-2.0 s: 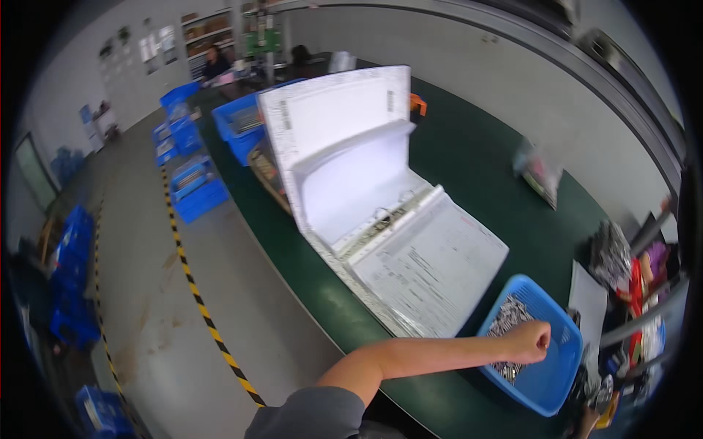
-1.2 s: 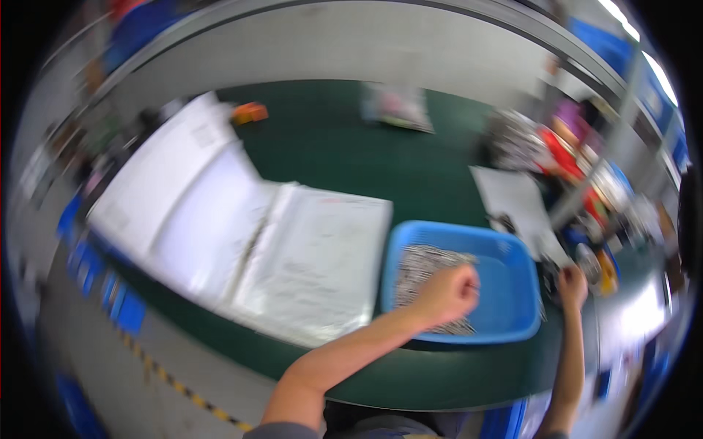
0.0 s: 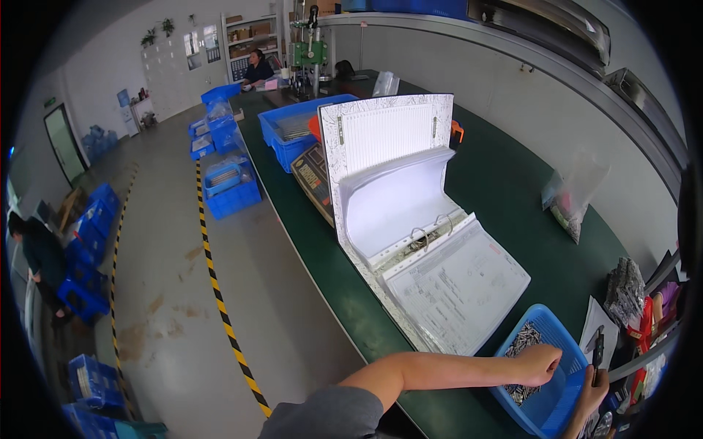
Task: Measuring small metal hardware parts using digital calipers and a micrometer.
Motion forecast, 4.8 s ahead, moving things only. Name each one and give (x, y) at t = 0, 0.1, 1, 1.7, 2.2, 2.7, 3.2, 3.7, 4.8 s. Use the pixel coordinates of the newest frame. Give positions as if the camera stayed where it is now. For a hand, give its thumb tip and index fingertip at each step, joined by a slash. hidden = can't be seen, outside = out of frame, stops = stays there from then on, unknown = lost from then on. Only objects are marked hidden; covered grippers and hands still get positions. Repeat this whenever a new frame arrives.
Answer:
digital caliper: (599, 351) (593, 351) (580, 365) (582, 371) (588, 372) (589, 368) (582, 369) stops
left hand: (549, 372)/(549, 367) (546, 373)/(545, 371) (549, 367)/(549, 362) (553, 359)/(556, 355) stops
right hand: (592, 367)/(593, 380) (585, 367)/(588, 376) (574, 382)/(587, 383) stops

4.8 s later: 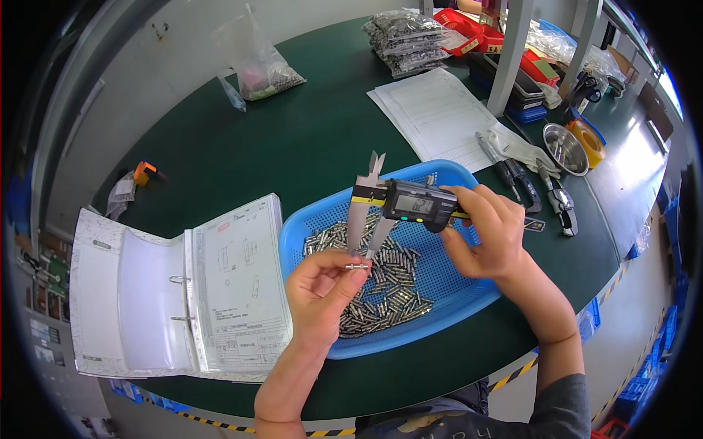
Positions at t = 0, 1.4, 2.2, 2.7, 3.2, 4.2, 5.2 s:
small metal pin: (357, 267) (363, 274) (360, 275) (360, 272) (361, 275) (362, 280) (353, 278)

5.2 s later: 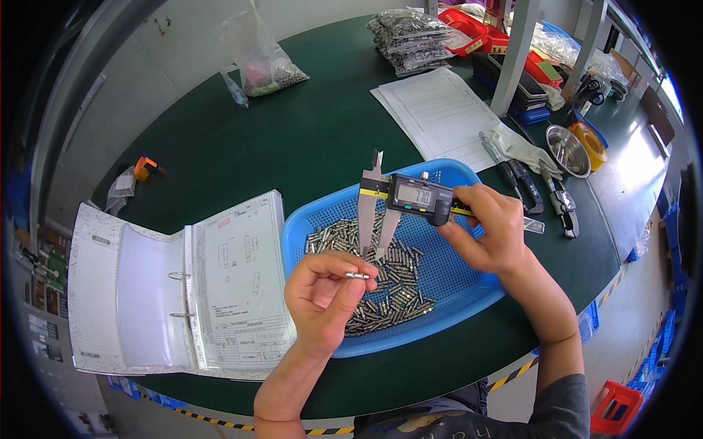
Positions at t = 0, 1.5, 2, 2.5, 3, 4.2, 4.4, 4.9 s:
digital caliper: (426, 200) (425, 207) (423, 209) (423, 208) (423, 210) (427, 222) stops
small metal pin: (357, 275) (368, 273) (363, 272) (364, 271) (363, 270) (322, 279) (315, 279) (315, 280)
left hand: (360, 283)/(350, 270) (363, 281)/(350, 268) (365, 283)/(353, 265) (363, 279)/(354, 265) (369, 283)/(354, 257) (325, 285)/(319, 273) (310, 283)/(311, 274) (309, 287)/(312, 273)
right hand: (444, 224)/(456, 197) (441, 230)/(458, 205) (438, 232)/(459, 208) (439, 231)/(457, 206) (439, 232)/(460, 209) (449, 240)/(442, 211) (443, 246)/(449, 217) (439, 247)/(449, 222)

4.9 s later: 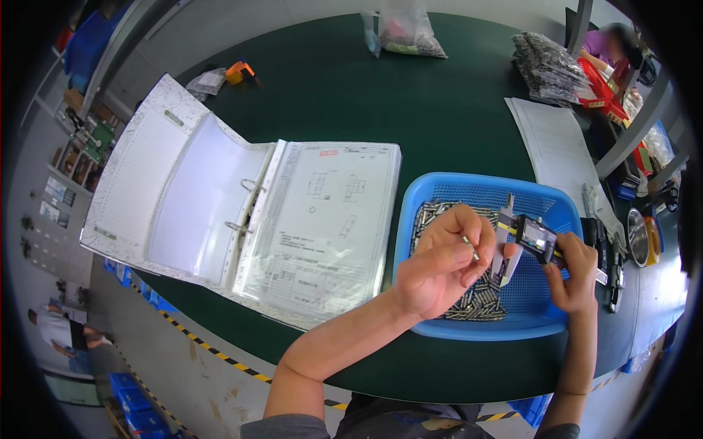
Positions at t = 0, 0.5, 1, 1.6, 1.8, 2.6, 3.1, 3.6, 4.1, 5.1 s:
digital caliper: (538, 239) (534, 238) (559, 209) (557, 229) (557, 233) (557, 237) (557, 236) (556, 236) (555, 238) (551, 235)
small metal pin: (470, 248) (458, 248) (483, 257) (499, 276) (497, 275) (496, 270) stops
left hand: (463, 253)/(467, 240) (455, 253)/(456, 240) (483, 265)/(482, 251) (498, 282)/(496, 267) (497, 282)/(494, 267) (494, 279)/(489, 260) stops
right hand: (543, 264)/(556, 247) (541, 262)/(559, 247) (560, 237)/(573, 224) (557, 254)/(577, 235) (556, 256)/(577, 238) (556, 258)/(579, 242) stops

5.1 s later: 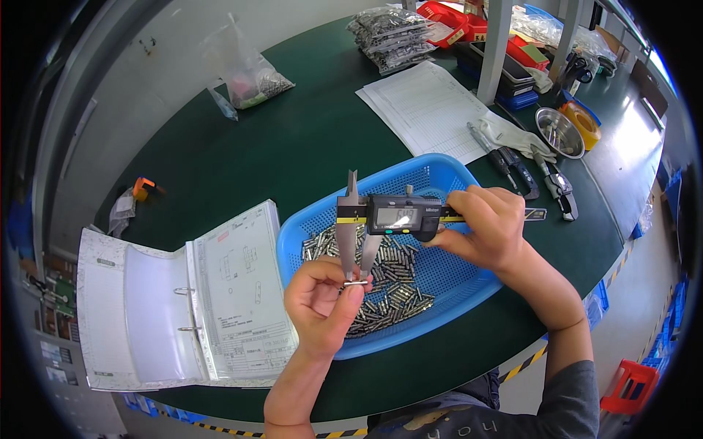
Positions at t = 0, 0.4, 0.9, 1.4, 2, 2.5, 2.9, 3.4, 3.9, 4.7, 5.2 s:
digital caliper: (415, 215) (412, 216) (412, 200) (418, 195) (411, 201) (417, 194) (422, 203) (422, 206) (422, 205) (418, 206) (416, 203)
small metal pin: (355, 283) (356, 287) (354, 259) hidden hidden hidden hidden hidden hidden hidden hidden
small metal pin: hidden hidden hidden hidden hidden (335, 245) (352, 260) (353, 264) (352, 263) stops
left hand: (358, 290)/(346, 277) (351, 303)/(349, 266) (313, 272)/(305, 254) (324, 255)/(326, 251) (331, 254)/(330, 244) (328, 250)/(332, 236) (350, 270)/(342, 254) (349, 274)/(338, 258) (348, 273)/(339, 257) (348, 272)/(337, 259) (334, 271)/(339, 249)
right hand: (431, 236)/(454, 206) (428, 244)/(453, 212) (426, 227)/(450, 199) (435, 213)/(445, 180) (428, 220)/(447, 194) (431, 220)/(447, 183) (446, 218)/(449, 164) (450, 222)/(450, 166) (443, 224)/(449, 165) (435, 224)/(444, 182) (435, 224)/(447, 195)

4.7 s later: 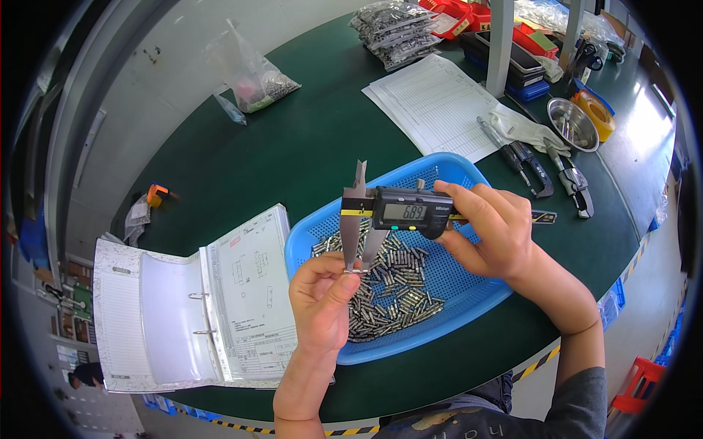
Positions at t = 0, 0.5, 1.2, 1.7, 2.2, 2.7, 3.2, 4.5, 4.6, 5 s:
digital caliper: (422, 212) (421, 209) (422, 207) (419, 212) (419, 211) (421, 210) (419, 209) (433, 192) (433, 194) (416, 267)
small metal pin: (356, 271) (354, 268) (354, 268) (354, 269) (353, 267) (354, 268) (355, 267) (372, 254) (371, 254) (337, 247)
left hand: (352, 280)/(340, 267) (336, 281)/(342, 258) (358, 278)/(349, 261) (355, 279)/(347, 258) (355, 277)/(345, 260) (355, 277)/(344, 262) (332, 266)/(354, 258) (352, 251)/(373, 248) (351, 251)/(372, 248) (320, 251)/(342, 241)
right hand: (441, 229)/(448, 187) (441, 230)/(452, 200) (443, 228)/(446, 172) (440, 232)/(451, 201) (440, 231)/(448, 199) (440, 230)/(449, 197) (439, 232)/(452, 203) (454, 213)/(445, 178) (455, 214)/(445, 177) (434, 273)/(444, 228)

